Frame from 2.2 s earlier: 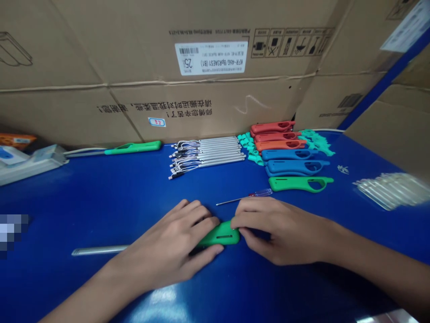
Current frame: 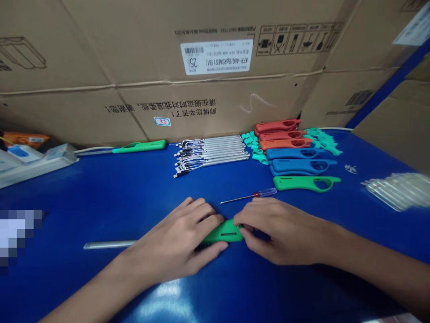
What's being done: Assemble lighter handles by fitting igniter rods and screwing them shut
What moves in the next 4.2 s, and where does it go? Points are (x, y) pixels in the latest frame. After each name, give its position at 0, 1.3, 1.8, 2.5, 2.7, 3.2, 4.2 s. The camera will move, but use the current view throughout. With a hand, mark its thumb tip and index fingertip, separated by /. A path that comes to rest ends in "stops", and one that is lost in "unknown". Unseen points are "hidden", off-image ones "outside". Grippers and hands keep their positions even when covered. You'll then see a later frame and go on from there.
small screwdriver with purple and red handle: (255, 195) (255, 195) (255, 195) (255, 195) (251, 195) (245, 189) (258, 193)
left hand: (224, 242)/(224, 231) (224, 242)/(224, 232) (224, 242)/(225, 230) (225, 244)/(227, 231) (225, 241)/(239, 219) (222, 241)/(240, 230) (224, 240)/(243, 229)
right hand: (245, 231)/(237, 236) (240, 226)/(246, 236) (244, 227)/(239, 232) (239, 223)/(247, 233) (259, 201)/(252, 200) (259, 194)/(245, 203) (249, 198)/(249, 203)

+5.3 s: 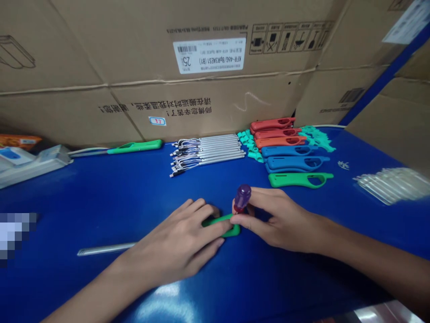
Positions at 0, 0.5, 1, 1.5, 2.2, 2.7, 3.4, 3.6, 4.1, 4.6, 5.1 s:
green utility lighter with long metal nozzle: (214, 225) (214, 225) (214, 226) (214, 225) (214, 225) (214, 225) (214, 226) (215, 225) (214, 225) (216, 229) (218, 237)
small screwdriver with purple and red handle: (239, 205) (234, 203) (237, 207) (239, 202) (230, 203) (238, 209) (245, 207) (243, 203) (239, 200) (250, 208) (252, 222)
left hand: (219, 238)/(232, 230) (219, 238)/(232, 230) (219, 238)/(233, 227) (220, 237)/(230, 231) (220, 238)/(231, 230) (219, 238)/(232, 228) (219, 238)/(233, 228) (220, 239)/(233, 229) (219, 238)/(231, 230) (221, 240)/(232, 230) (220, 241)/(221, 238)
right hand: (232, 217)/(237, 219) (235, 214)/(228, 221) (230, 220)/(237, 222) (233, 216)/(231, 220) (235, 217)/(230, 224) (233, 222)/(240, 227) (231, 222)/(236, 224) (231, 221)/(232, 223) (232, 219)/(232, 223) (232, 217)/(248, 229) (227, 226)/(251, 239)

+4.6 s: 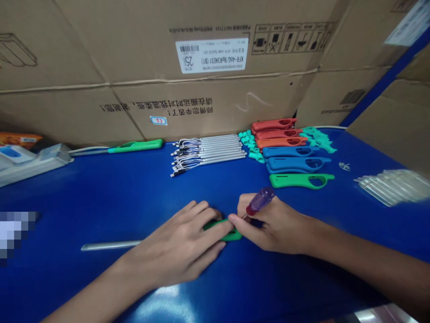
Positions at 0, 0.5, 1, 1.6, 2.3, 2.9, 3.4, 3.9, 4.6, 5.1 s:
green utility lighter with long metal nozzle: (217, 229) (219, 237) stops
small screwdriver with purple and red handle: (252, 208) (253, 223) (248, 209) (266, 217) (253, 206) (249, 204) (249, 211) (245, 211) stops
left hand: (222, 240)/(233, 230) (221, 241)/(222, 238) (222, 245)/(227, 235) (223, 244)/(226, 235) (221, 243)/(225, 235) (223, 244)/(225, 235) (223, 244)/(228, 233) stops
right hand: (234, 217)/(250, 230) (228, 227)/(252, 239) (225, 226)/(240, 232) (246, 224)/(232, 191) (237, 220)/(237, 169) (252, 218)/(241, 174) (247, 224)/(238, 195) (247, 222)/(233, 203) (246, 223)/(230, 201) (253, 222)/(235, 200)

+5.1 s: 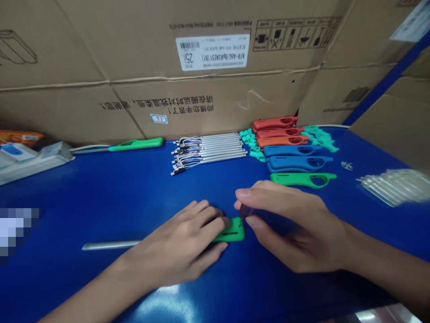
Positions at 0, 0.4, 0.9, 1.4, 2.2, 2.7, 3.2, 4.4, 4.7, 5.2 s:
small screwdriver with purple and red handle: (245, 212) (246, 212) (244, 217) (245, 215) (243, 215) (247, 213) (249, 204) (247, 217) (249, 216) (253, 214)
right hand: (254, 221)/(235, 199) (248, 224)/(231, 202) (249, 225)/(227, 208) (255, 226)/(229, 209) (253, 226)/(230, 212) (249, 226)/(236, 201) (258, 219)/(241, 177) (243, 223)/(243, 228) (240, 222)/(248, 225) (235, 217)/(257, 221)

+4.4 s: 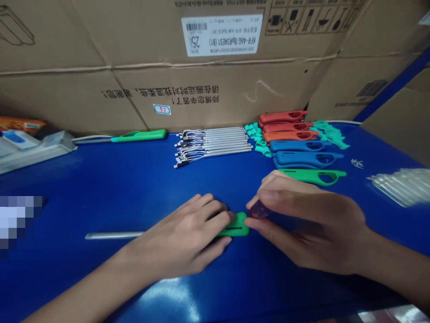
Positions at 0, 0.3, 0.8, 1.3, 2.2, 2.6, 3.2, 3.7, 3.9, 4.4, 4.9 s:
green utility lighter with long metal nozzle: (225, 230) (225, 230) (225, 231) (225, 230) (225, 229) (224, 229) (209, 227) (218, 209) (218, 208) (217, 199) (226, 207)
small screwdriver with purple and red handle: (255, 212) (258, 211) (263, 208) (257, 214) (265, 206) (259, 207) (263, 178) (248, 193) (243, 190) (246, 194) (246, 194)
left hand: (230, 237)/(232, 225) (230, 237)/(233, 225) (228, 236)/(233, 226) (230, 236)/(231, 227) (228, 236)/(233, 226) (228, 237)/(231, 225) (215, 237)/(214, 217) (223, 217)/(220, 205) (222, 215)/(218, 203) (212, 202)/(216, 193) (199, 204)/(225, 199)
right hand: (251, 218)/(252, 222) (247, 216)/(257, 220) (243, 211)/(266, 216) (251, 224)/(246, 219) (255, 220)/(251, 191) (258, 219)/(244, 194) (260, 184)/(271, 184) (250, 197)/(235, 193) (252, 212)/(232, 199) (250, 209)/(239, 204) (246, 250)/(215, 201)

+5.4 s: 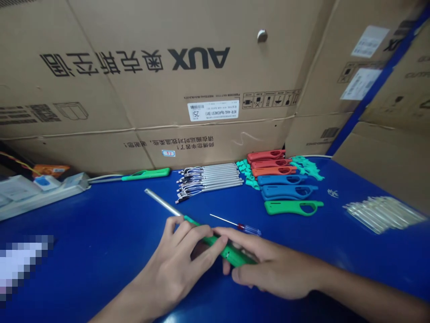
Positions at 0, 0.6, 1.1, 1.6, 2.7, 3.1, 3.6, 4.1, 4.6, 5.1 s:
green utility lighter with long metal nozzle: (216, 242) (223, 200) (252, 173) (257, 168) (255, 165) (239, 183) (211, 228) (168, 195) (145, 174) (145, 173)
left hand: (201, 247)/(227, 239) (206, 242)/(221, 238) (208, 239)/(219, 238) (208, 240)/(219, 236) (211, 241)/(221, 238) (207, 239)/(219, 231) (198, 228)/(211, 223) (163, 196)/(166, 192) (144, 171)/(142, 163) (144, 172)/(142, 165)
right hand: (235, 282)/(206, 242) (230, 230)/(224, 212) (248, 193)/(249, 183) (251, 192)/(251, 179) (245, 189)/(246, 177) (239, 202)/(234, 182) (225, 241)/(213, 228) (235, 224)/(226, 219) (238, 225)/(231, 226) (239, 230)/(233, 234)

